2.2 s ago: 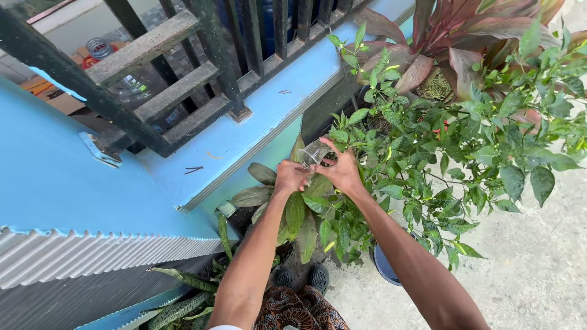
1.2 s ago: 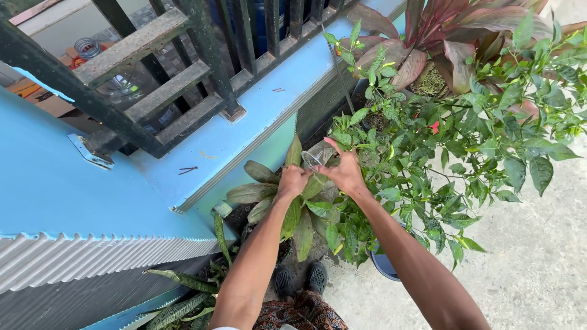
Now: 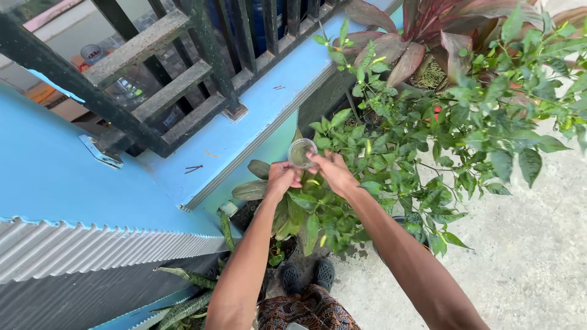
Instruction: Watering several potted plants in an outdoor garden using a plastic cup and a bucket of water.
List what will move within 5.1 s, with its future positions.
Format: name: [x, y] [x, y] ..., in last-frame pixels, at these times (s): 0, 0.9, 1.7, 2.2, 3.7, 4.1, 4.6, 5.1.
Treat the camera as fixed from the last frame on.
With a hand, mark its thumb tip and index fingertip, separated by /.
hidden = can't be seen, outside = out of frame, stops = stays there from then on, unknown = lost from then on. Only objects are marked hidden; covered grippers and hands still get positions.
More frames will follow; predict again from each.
clear plastic cup: [303, 154] [337, 179] [439, 263] [467, 308] [492, 317] [498, 315] [522, 322] [510, 314]
left hand: [295, 169]/[300, 168] [323, 168]/[321, 182] [424, 246]/[413, 255] [459, 291]/[452, 302] [472, 306]/[469, 303] [482, 308]/[479, 306] [500, 318]/[497, 314] [488, 310]/[485, 307]
right hand: [308, 156]/[325, 153] [356, 180]/[340, 172] [472, 273]/[440, 249] [495, 318]/[472, 297] outside/[505, 312] outside/[507, 308] outside/[537, 309] outside/[528, 304]

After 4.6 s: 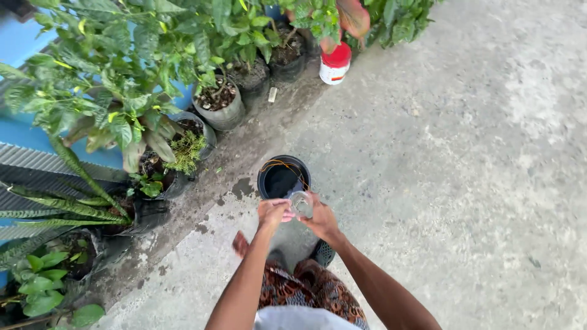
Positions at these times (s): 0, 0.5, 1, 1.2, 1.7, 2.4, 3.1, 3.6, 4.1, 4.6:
clear plastic cup: [301, 204] [297, 200] [293, 184] [289, 183] [284, 181] [284, 182] [285, 181] [289, 172] [297, 158] [302, 151]
left hand: [289, 203]/[291, 202] [286, 199]/[288, 198] [283, 187]/[285, 187] [280, 184]/[283, 184] [287, 188]/[278, 175] [288, 188]/[277, 180] [286, 189]/[279, 173] [293, 180]/[284, 162] [309, 164]/[285, 142] [285, 147]/[286, 147]
right hand: [299, 217]/[308, 190] [300, 211]/[303, 186] [293, 195]/[295, 177] [290, 191]/[292, 175] [290, 186]/[288, 174] [288, 190]/[287, 175] [284, 194]/[284, 176] [287, 180]/[287, 166] [297, 167]/[295, 148] [292, 167]/[299, 139]

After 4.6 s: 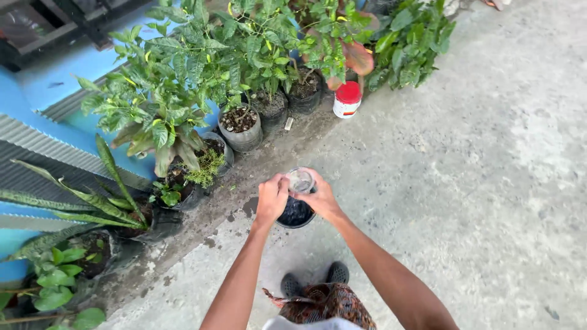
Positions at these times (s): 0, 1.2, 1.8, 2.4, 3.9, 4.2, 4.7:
clear plastic cup: [300, 182] [410, 134] [401, 61] outside outside outside outside
left hand: [286, 177]/[287, 177] [389, 126]/[389, 141] [383, 56]/[382, 69] [360, 3]/[361, 17] [330, 43]/[319, 45] [329, 43]/[320, 42] [327, 40]/[323, 40]
right hand: [290, 194]/[298, 171] [410, 146]/[409, 124] [403, 70]/[399, 51] outside outside outside outside

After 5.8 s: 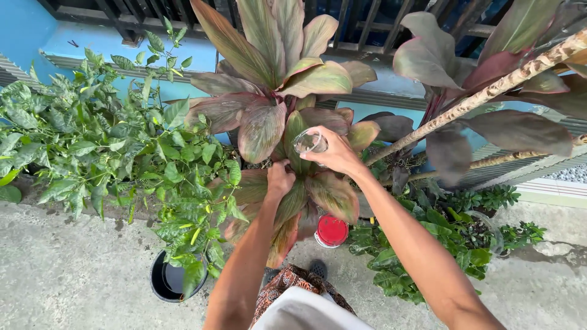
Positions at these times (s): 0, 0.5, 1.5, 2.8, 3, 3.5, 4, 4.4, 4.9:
clear plastic cup: [310, 143] [309, 141] [332, 154] [306, 155] [292, 156] [286, 160] [322, 155] [338, 157] [339, 153]
left hand: [290, 173]/[288, 160] [293, 167]/[289, 159] [296, 189]/[279, 148] [290, 171]/[292, 162] [287, 172]/[287, 167] [287, 175]/[289, 166] [278, 167]/[280, 161] [275, 165]/[277, 160] [266, 168]/[269, 161]
right hand: [304, 157]/[311, 133] [302, 156]/[309, 131] [326, 167]/[330, 145] [300, 171]/[301, 146] [287, 174]/[289, 149] [283, 176]/[284, 152] [318, 172]/[319, 148] [331, 172]/[335, 150] [331, 167]/[335, 147]

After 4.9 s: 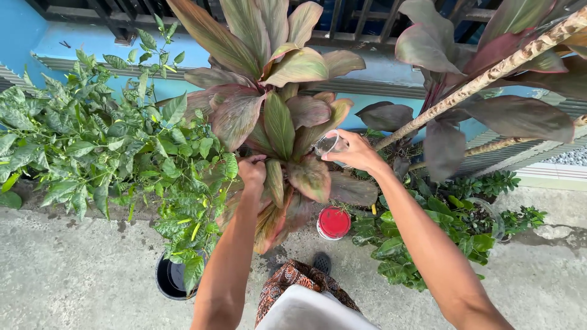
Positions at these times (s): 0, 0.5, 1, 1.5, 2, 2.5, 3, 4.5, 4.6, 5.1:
clear plastic cup: [331, 145] [328, 137] [324, 134] [319, 134] [320, 133] [335, 131] [351, 126] [334, 138] [335, 140] [334, 149]
left hand: [260, 164]/[263, 157] [262, 161]/[266, 157] [285, 150]/[268, 145] [297, 148]/[292, 143] [296, 148]/[292, 147] [288, 139]/[274, 124] [332, 161]/[319, 146] [276, 158]/[278, 172] [270, 158]/[276, 170] [292, 160]/[248, 161]
right hand: [324, 159]/[327, 139] [320, 148]/[322, 127] [317, 149]/[321, 125] [313, 149]/[316, 127] [315, 150]/[317, 128] [328, 145]/[335, 121] [345, 142]/[351, 116] [326, 155]/[330, 131] [328, 156]/[331, 132] [329, 164]/[331, 139]

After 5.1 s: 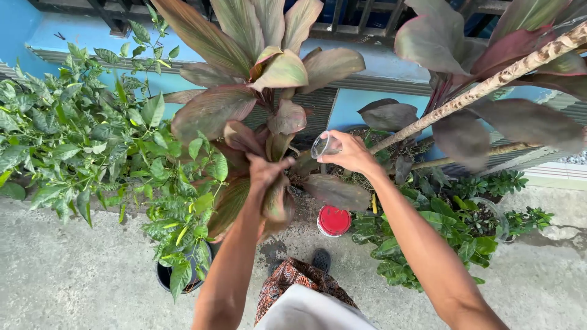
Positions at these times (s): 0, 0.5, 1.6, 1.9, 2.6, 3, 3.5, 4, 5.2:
clear plastic cup: [326, 147] [326, 144] [343, 141] [343, 147] [340, 146] [337, 140] [324, 149] [309, 154] [321, 187]
left hand: [286, 156]/[243, 157] [288, 179]/[252, 150] [278, 181]/[242, 153] [274, 180]/[237, 152] [276, 180]/[236, 153] [277, 181]/[237, 154] [287, 176]/[251, 145] [281, 160]/[276, 158] [308, 200]/[304, 194]
right hand: [319, 162]/[323, 137] [319, 159]/[323, 134] [336, 155]/[344, 132] [337, 161]/[345, 138] [332, 159]/[341, 137] [329, 154]/[337, 130] [319, 167]/[318, 139] [307, 172]/[303, 142] [323, 201]/[312, 176]

